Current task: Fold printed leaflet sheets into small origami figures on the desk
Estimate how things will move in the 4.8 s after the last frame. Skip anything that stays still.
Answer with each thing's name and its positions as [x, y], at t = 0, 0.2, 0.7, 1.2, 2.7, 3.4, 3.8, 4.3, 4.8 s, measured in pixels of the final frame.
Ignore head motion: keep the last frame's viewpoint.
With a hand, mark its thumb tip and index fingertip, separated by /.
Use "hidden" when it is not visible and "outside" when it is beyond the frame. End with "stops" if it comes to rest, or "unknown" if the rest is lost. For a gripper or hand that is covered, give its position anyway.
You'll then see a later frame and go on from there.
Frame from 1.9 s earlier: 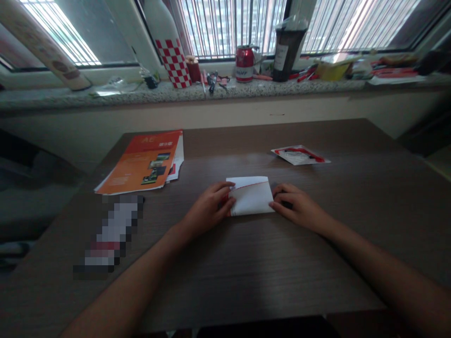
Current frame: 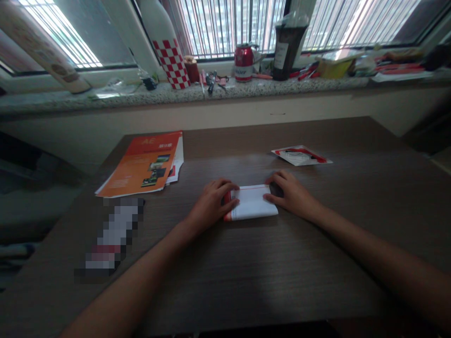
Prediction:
left hand: [237, 201]/[240, 192] [237, 200]/[241, 195] [236, 196]/[238, 197] [234, 193]/[237, 192] [235, 194]/[236, 191] [235, 194]/[242, 195] [240, 198]/[242, 203] [250, 207]/[251, 200] [251, 208]/[254, 199]

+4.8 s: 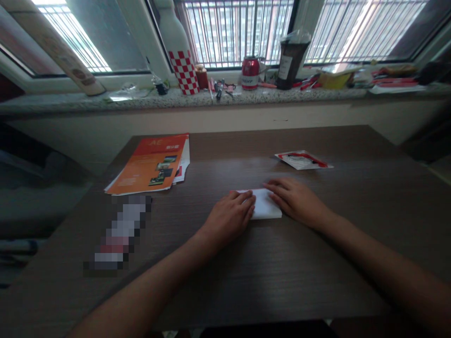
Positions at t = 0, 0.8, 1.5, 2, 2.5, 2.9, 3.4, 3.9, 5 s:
left hand: [255, 208]/[257, 200] [255, 211]/[257, 199] [255, 214]/[255, 198] [252, 218]/[255, 197] [235, 222]/[245, 203] [239, 229]/[246, 205] [247, 225]/[253, 216] [251, 218]/[255, 200] [251, 220]/[257, 197]
right hand: [270, 196]/[262, 188] [263, 213]/[255, 195] [259, 215]/[256, 195] [257, 218]/[257, 195] [257, 218]/[257, 195] [260, 216]/[255, 194] [267, 202]/[255, 192] [268, 200]/[260, 190] [268, 202]/[260, 192]

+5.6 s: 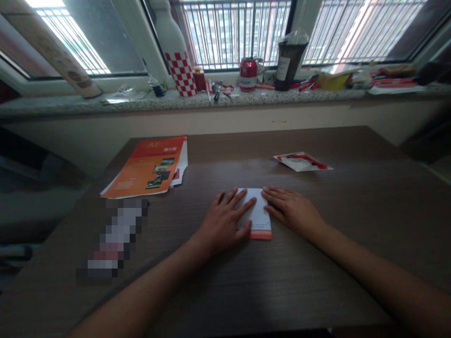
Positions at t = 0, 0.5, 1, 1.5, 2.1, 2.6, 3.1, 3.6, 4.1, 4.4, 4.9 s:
white leaflet sheet with orange edge: [256, 213] [254, 213] [254, 212] [255, 212] [254, 210] [254, 210] [253, 210] [253, 210] [251, 211] [246, 210] [240, 201]
left hand: [250, 223]/[257, 200] [250, 223]/[260, 205] [252, 223]/[264, 210] [251, 222]/[264, 208] [251, 221]/[262, 206] unknown
right hand: [267, 207]/[260, 194] [269, 203]/[262, 195] [267, 195]/[268, 195] [268, 181]/[269, 183] [264, 185]/[266, 186] [266, 195]/[267, 194] [270, 217]/[271, 216] [274, 233]/[275, 232] [275, 214]/[262, 201] [274, 215]/[262, 203] [273, 216]/[260, 205]

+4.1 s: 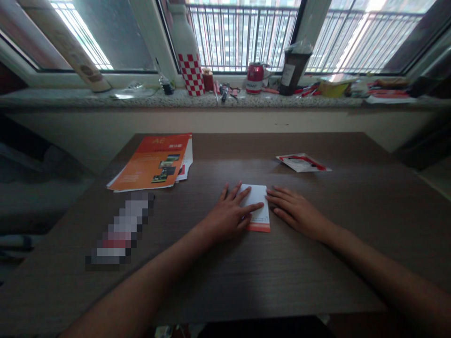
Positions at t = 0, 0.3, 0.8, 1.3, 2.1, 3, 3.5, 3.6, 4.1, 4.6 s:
white leaflet sheet with orange edge: [253, 207] [249, 206] [243, 198] [241, 194] [242, 194] [250, 191] [252, 192] [252, 192] [252, 192] [247, 189]
left hand: [250, 217]/[264, 206] [250, 215]/[260, 205] [254, 215]/[260, 202] [256, 221]/[264, 209] [255, 220]/[264, 208] [253, 214]/[256, 201] [252, 211]/[255, 208] [251, 210]/[255, 207] [241, 204]/[261, 191] [235, 204]/[242, 199]
right hand: [276, 211]/[264, 198] [275, 212]/[264, 200] [274, 213]/[262, 202] [268, 203]/[269, 203] [260, 175]/[260, 177] [271, 212]/[263, 205] [269, 212]/[266, 206] [270, 211]/[269, 205] [273, 211]/[264, 208] [277, 212]/[270, 204]

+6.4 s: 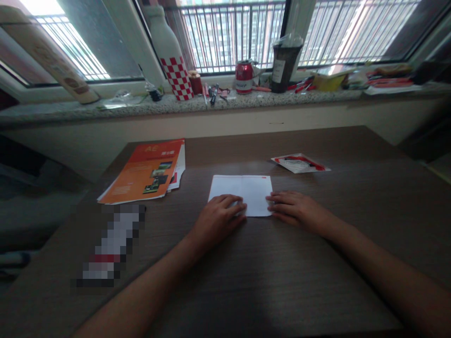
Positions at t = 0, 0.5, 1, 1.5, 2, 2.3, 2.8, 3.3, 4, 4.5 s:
white leaflet sheet with orange edge: [242, 195] [243, 196] [250, 200] stops
left hand: [242, 217]/[247, 208] [244, 218]/[248, 211] [252, 239]/[259, 228] [254, 239]/[259, 229] [254, 239]/[259, 228] [253, 241]/[259, 227] [255, 239]/[262, 222] [255, 239]/[261, 222] [253, 241]/[262, 222] [253, 244]/[262, 225]
right hand: [276, 215]/[267, 211] [279, 211]/[270, 210] [274, 200]/[268, 198] [263, 195]/[262, 193] [260, 194]/[258, 192] [260, 193]/[258, 192] [259, 192]/[258, 192] [259, 191]/[258, 192] [269, 222]/[256, 208] [269, 223]/[256, 208]

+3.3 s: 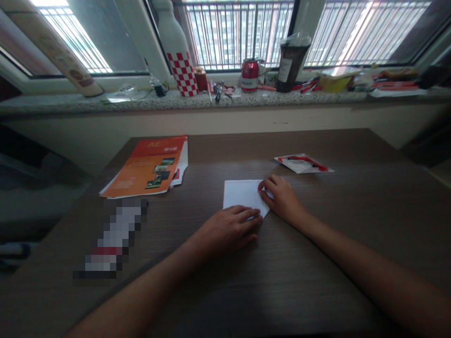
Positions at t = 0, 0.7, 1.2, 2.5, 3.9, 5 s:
right hand: [261, 190]/[260, 190] [271, 221]/[258, 206] [271, 222]/[257, 207] [270, 220]/[258, 205] [268, 213]/[272, 216] [285, 189]/[288, 192]

